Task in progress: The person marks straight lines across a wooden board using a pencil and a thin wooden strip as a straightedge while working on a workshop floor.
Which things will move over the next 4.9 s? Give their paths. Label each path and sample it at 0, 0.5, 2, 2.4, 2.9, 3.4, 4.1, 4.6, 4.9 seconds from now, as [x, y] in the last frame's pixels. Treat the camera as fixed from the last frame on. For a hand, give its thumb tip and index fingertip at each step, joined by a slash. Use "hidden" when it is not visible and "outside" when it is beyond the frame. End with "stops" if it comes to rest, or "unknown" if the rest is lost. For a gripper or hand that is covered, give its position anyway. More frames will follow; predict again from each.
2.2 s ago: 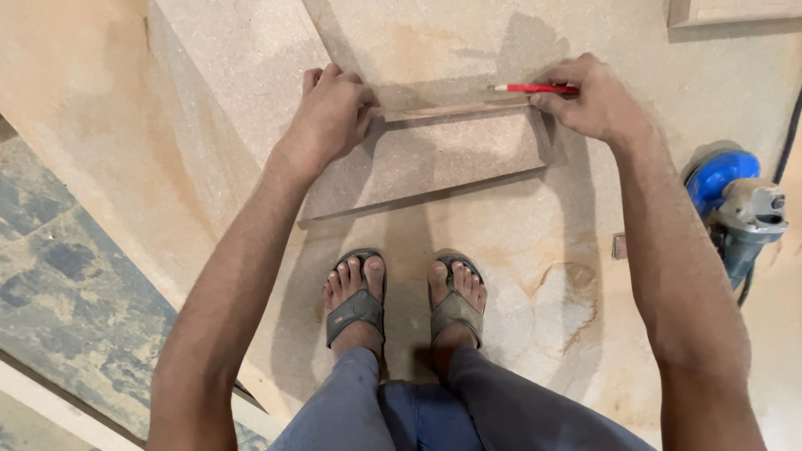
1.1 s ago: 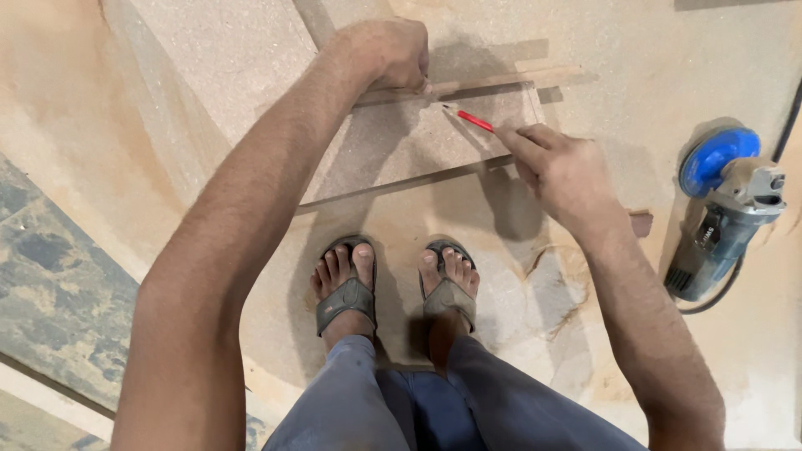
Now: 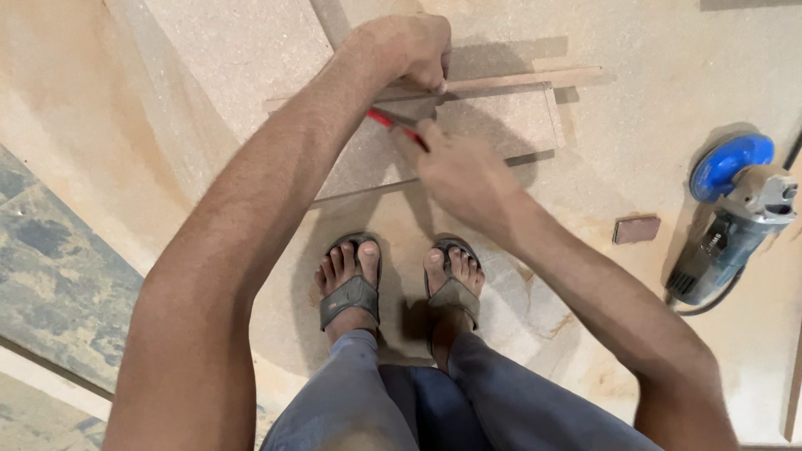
red pencil: [403, 129] [503, 119] [409, 126] [555, 123] [530, 84] [529, 78] [519, 162] [458, 153] [574, 134]
thin wooden strip: [439, 88] [437, 91] [439, 92] [439, 100] [445, 105] [440, 102] [462, 108] [468, 104] [466, 100]
left hand: [432, 92]/[436, 76] [428, 91]/[439, 79] [424, 89]/[434, 78] [423, 91]/[444, 79] [412, 107]/[448, 80] [427, 99]/[473, 67] [407, 110]/[493, 95] [411, 119]/[493, 99] [402, 110]/[486, 95]
right hand: [433, 161]/[408, 124] [530, 152]/[514, 118] [436, 158]/[416, 131] [581, 163]/[571, 132] [537, 98]/[522, 80] [535, 89]/[528, 62] [540, 185]/[534, 158] [470, 159]/[456, 147] [592, 149]/[578, 136]

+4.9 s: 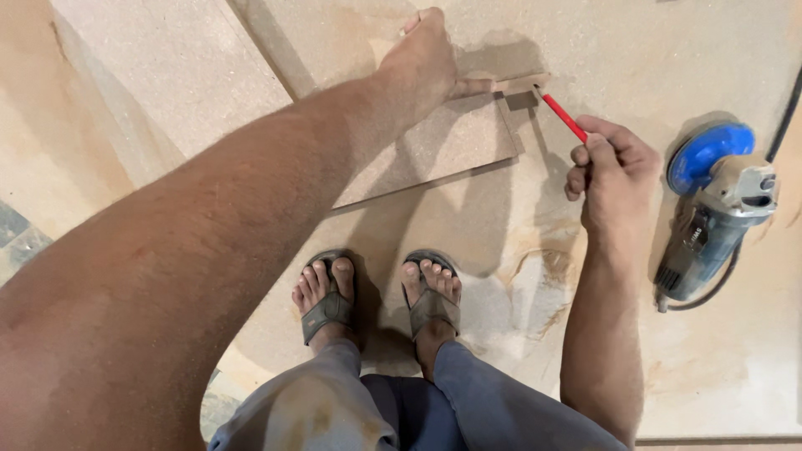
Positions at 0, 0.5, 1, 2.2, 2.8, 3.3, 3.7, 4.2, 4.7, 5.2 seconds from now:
red pencil: [570, 121] [413, 153] [551, 115] [649, 51] [519, 24] [532, 58] [525, 59] [509, 70] stops
thin wooden strip: [457, 91] [468, 91] [468, 91] [459, 92] [424, 81] [423, 87] stops
L-shaped wooden board: [269, 103] [269, 103] [269, 103] [269, 103] [306, 136] [320, 11] [327, 2] stops
left hand: [392, 106]/[479, 85] [405, 88]/[492, 86] [400, 107]/[489, 88] [410, 96]/[483, 85] [314, 216]/[274, 155] [305, 96]/[261, 37] [364, 92]/[368, 68] [366, 89]/[364, 72] stops
right hand: [590, 137]/[575, 123] [429, 196]/[406, 149] [589, 162]/[559, 123] [652, 129]/[649, 82] [509, 87]/[513, 73] [517, 115]/[520, 99] [501, 118]/[512, 106] [500, 119]/[504, 113] stops

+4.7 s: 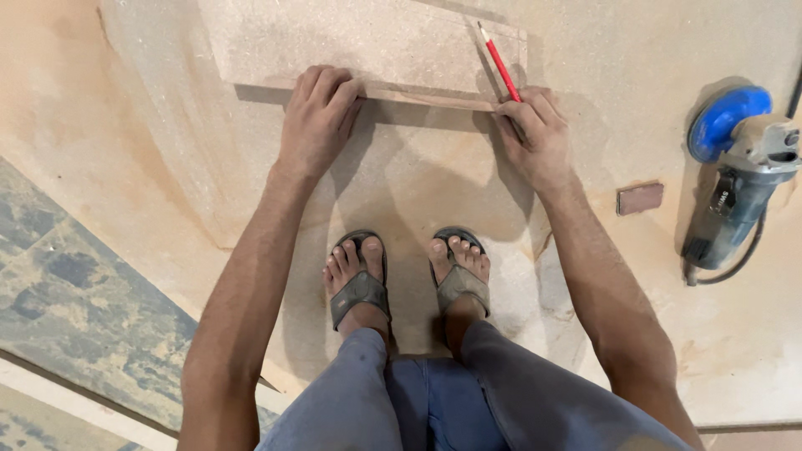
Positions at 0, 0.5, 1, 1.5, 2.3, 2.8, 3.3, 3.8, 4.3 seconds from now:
red pencil: [500, 66] [503, 64] [519, 69] [530, 74] [524, 74] [522, 74] [445, 71] [542, 87] [451, 81]
thin wooden strip: [420, 95] [419, 94] [421, 99] [425, 101] [420, 105] [412, 104] [406, 102] stops
left hand: [364, 99]/[362, 84] [363, 97]/[359, 85] [365, 102]/[361, 88] [365, 103]/[361, 88] [438, 153]/[471, 109] [445, 144]/[460, 104] [449, 144]/[456, 108] [447, 144]/[452, 104] [447, 151]/[454, 110]
right hand: [496, 118]/[502, 108] [498, 118]/[502, 109] [506, 118]/[514, 110] [522, 124]/[527, 116] [519, 127]/[522, 116] [550, 105]/[533, 82] [470, 79]/[451, 61] [597, 91]/[562, 82] [479, 90]/[465, 74]

